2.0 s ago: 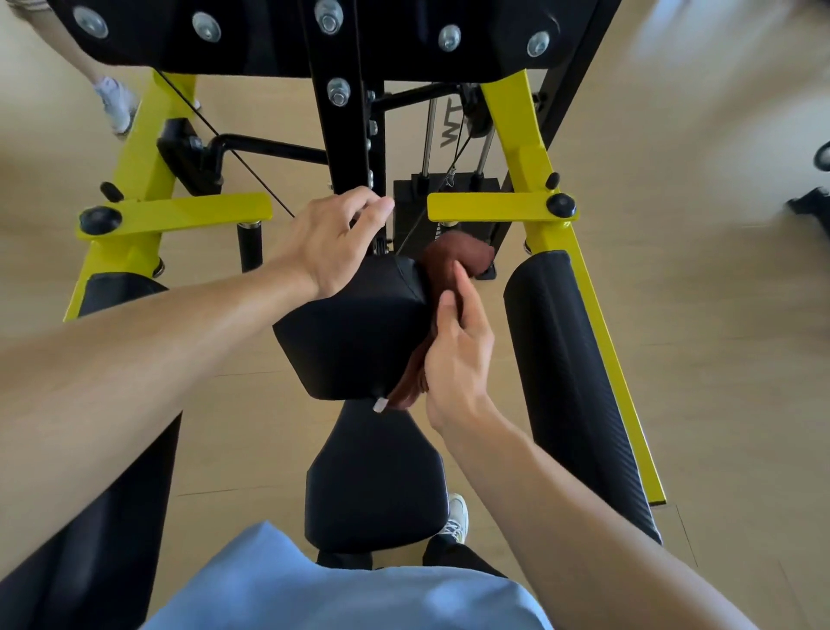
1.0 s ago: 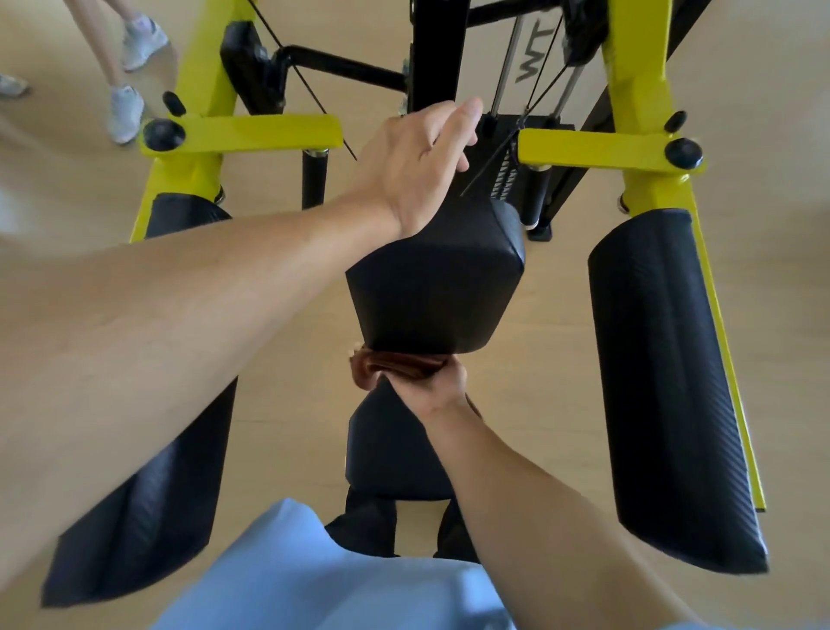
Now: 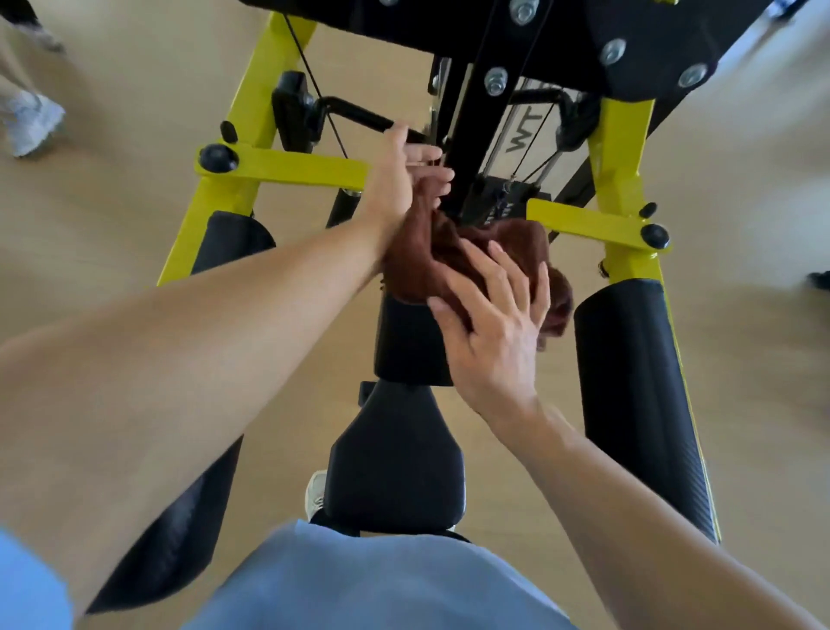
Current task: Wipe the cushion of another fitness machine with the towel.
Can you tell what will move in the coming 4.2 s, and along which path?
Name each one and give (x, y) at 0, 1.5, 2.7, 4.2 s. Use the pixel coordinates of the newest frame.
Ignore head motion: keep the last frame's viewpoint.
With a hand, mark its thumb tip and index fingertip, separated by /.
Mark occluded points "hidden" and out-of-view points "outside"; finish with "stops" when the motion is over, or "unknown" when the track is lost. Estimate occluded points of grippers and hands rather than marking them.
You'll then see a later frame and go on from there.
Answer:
brown towel: (467, 257) (478, 231) (477, 237) (563, 283)
left hand: (407, 131)/(447, 165) (451, 190)/(469, 197) (466, 227)/(460, 244) (490, 209)/(489, 208)
right hand: (441, 293)/(439, 264) (471, 215)/(462, 251) (484, 244)/(464, 249) (519, 330)/(518, 337)

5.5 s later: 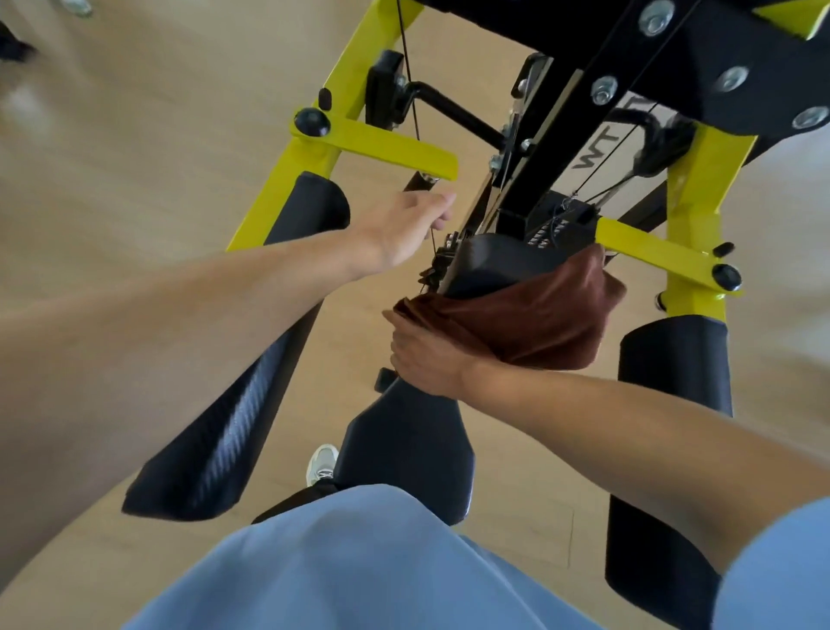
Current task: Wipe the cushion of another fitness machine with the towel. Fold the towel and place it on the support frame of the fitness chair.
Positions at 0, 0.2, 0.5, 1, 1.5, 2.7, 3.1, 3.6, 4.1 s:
brown towel: (521, 318) (519, 321) (528, 324) (576, 307) (499, 389) outside outside outside outside
left hand: (449, 193)/(452, 226) (473, 197)/(471, 232) (524, 184)/(516, 209) (590, 200)/(574, 227) (594, 283)/(578, 249) outside outside outside outside
right hand: (428, 359)/(420, 341) (411, 364)/(399, 339) (450, 361)/(415, 332) (570, 344)/(604, 314) (529, 381)/(514, 356) outside/(612, 602) outside outside outside

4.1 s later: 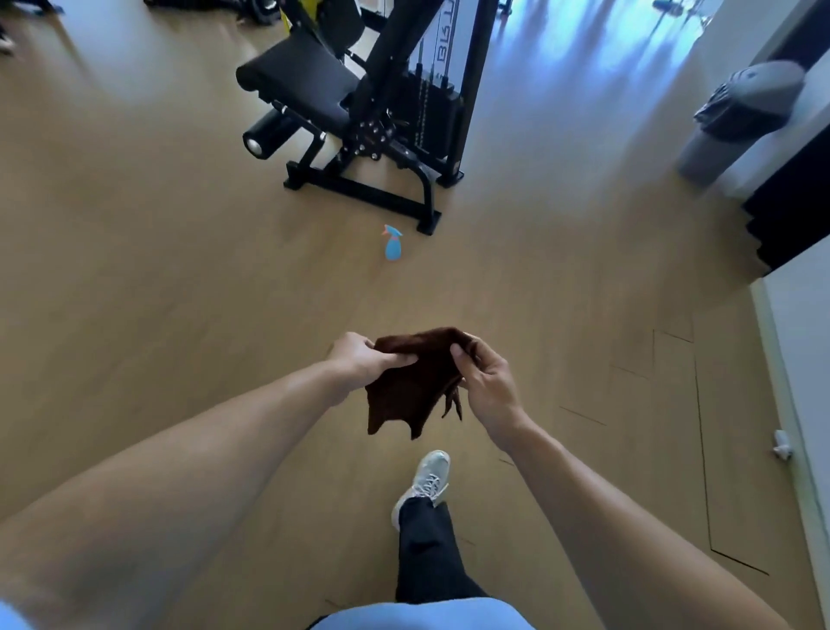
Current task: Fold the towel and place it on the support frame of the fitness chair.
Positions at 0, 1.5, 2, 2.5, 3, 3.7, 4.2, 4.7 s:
brown towel: (415, 377) (471, 107) (461, 85) (444, 61) (453, 69) (453, 126) (425, 144) (409, 140)
left hand: (420, 357)/(394, 362) (461, 82)/(458, 89) (454, 90)/(449, 85) (448, 65)/(448, 63) (455, 85)/(457, 99) (464, 124)/(460, 137) (420, 155)/(412, 157) (402, 146)/(390, 139)
right hand: (451, 348)/(441, 339) (488, 97)/(490, 104) (469, 80)/(468, 83) (438, 57)/(442, 65) (453, 66)/(448, 66) (449, 103)/(443, 108) (434, 129)/(434, 128) (421, 137)/(414, 135)

